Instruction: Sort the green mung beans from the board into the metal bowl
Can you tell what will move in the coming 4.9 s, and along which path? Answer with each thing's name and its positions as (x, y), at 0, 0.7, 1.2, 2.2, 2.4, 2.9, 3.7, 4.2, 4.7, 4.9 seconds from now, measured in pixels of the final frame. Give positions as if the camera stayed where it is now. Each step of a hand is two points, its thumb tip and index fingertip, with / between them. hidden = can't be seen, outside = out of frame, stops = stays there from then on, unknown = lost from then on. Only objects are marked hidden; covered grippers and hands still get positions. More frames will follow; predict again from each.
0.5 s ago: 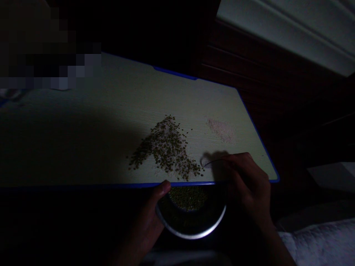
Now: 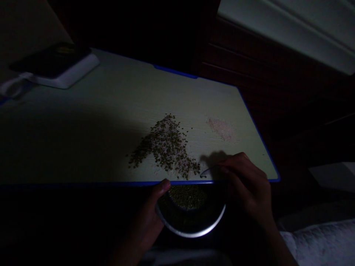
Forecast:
small metal spoon: (215, 167) (216, 173) (212, 153) (220, 170) (219, 173) (214, 163) (215, 168) (219, 169) (219, 176) (219, 175)
right hand: (227, 170)/(218, 168) (230, 177)/(222, 175) (226, 162)/(218, 155) (235, 178)/(227, 176) (235, 178)/(226, 176) (230, 171)/(222, 168) (231, 173)/(224, 172) (235, 174)/(227, 173) (235, 178)/(228, 178) (237, 179)/(230, 178)

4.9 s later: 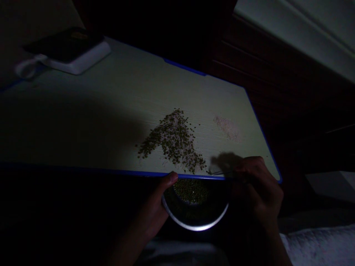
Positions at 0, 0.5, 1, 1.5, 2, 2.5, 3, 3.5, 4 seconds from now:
small metal spoon: (225, 172) (225, 174) (220, 168) (221, 172) (223, 174) (219, 170) (222, 173) (221, 174) (218, 168)
right hand: (242, 176)/(235, 175) (241, 177)/(235, 178) (237, 174)/(227, 170) (239, 174)/(230, 174) (239, 175)/(233, 176) (238, 173)/(229, 172) (239, 176)/(232, 175) (238, 177)/(230, 174) (233, 178)/(228, 169)

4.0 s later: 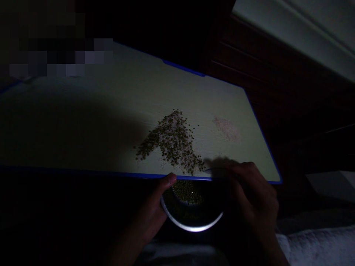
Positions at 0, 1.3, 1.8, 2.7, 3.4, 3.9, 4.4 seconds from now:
small metal spoon: (217, 168) (221, 164) (220, 167) (230, 148) (221, 140) (215, 130) (221, 142)
right hand: (232, 178)/(227, 169) (239, 172)/(233, 169) (234, 175)/(226, 171) (241, 159)/(236, 149) (234, 149)/(227, 141) (227, 136)/(219, 128) (231, 154)/(225, 143)

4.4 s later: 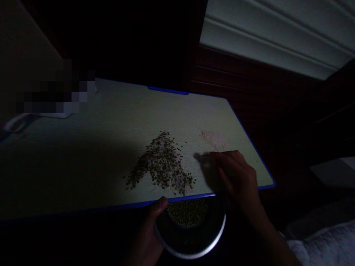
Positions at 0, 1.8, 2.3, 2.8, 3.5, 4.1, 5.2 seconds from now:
small metal spoon: (208, 157) (209, 187) (207, 171) (209, 166) (212, 171) (209, 185) (212, 178)
right hand: (220, 167)/(211, 158) (220, 188)/(212, 185) (219, 181)/(212, 172) (224, 173)/(216, 166) (227, 175)/(218, 170) (222, 189)/(215, 186) (227, 179)/(220, 177)

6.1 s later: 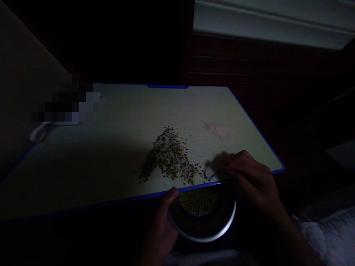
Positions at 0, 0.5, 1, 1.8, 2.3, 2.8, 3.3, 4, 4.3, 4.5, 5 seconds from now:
small metal spoon: (218, 172) (220, 175) (215, 178) (215, 175) (217, 172) (215, 169) (214, 178) (214, 162) (208, 162) (211, 167) (213, 168)
right hand: (232, 173)/(223, 172) (235, 173)/(227, 171) (230, 179)/(223, 177) (228, 180)/(220, 175) (230, 177)/(224, 172) (229, 176)/(223, 172) (227, 181)/(219, 176) (230, 169)/(223, 164) (225, 170)/(216, 166) (225, 171)/(219, 169) (228, 173)/(222, 171)

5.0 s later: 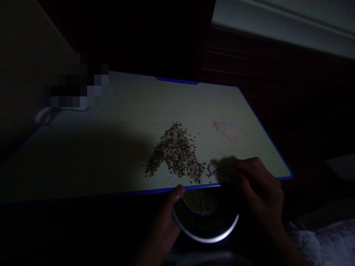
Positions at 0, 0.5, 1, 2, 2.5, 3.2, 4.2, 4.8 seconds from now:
small metal spoon: (221, 168) (221, 168) (220, 173) (222, 162) (218, 169) (223, 175) (219, 180) (219, 178)
right hand: (237, 175)/(232, 172) (235, 175)/(229, 171) (233, 177)/(226, 174) (237, 171)/(230, 165) (234, 176)/(227, 173) (240, 178)/(231, 175) (236, 182)/(227, 178) (237, 182)/(227, 178)

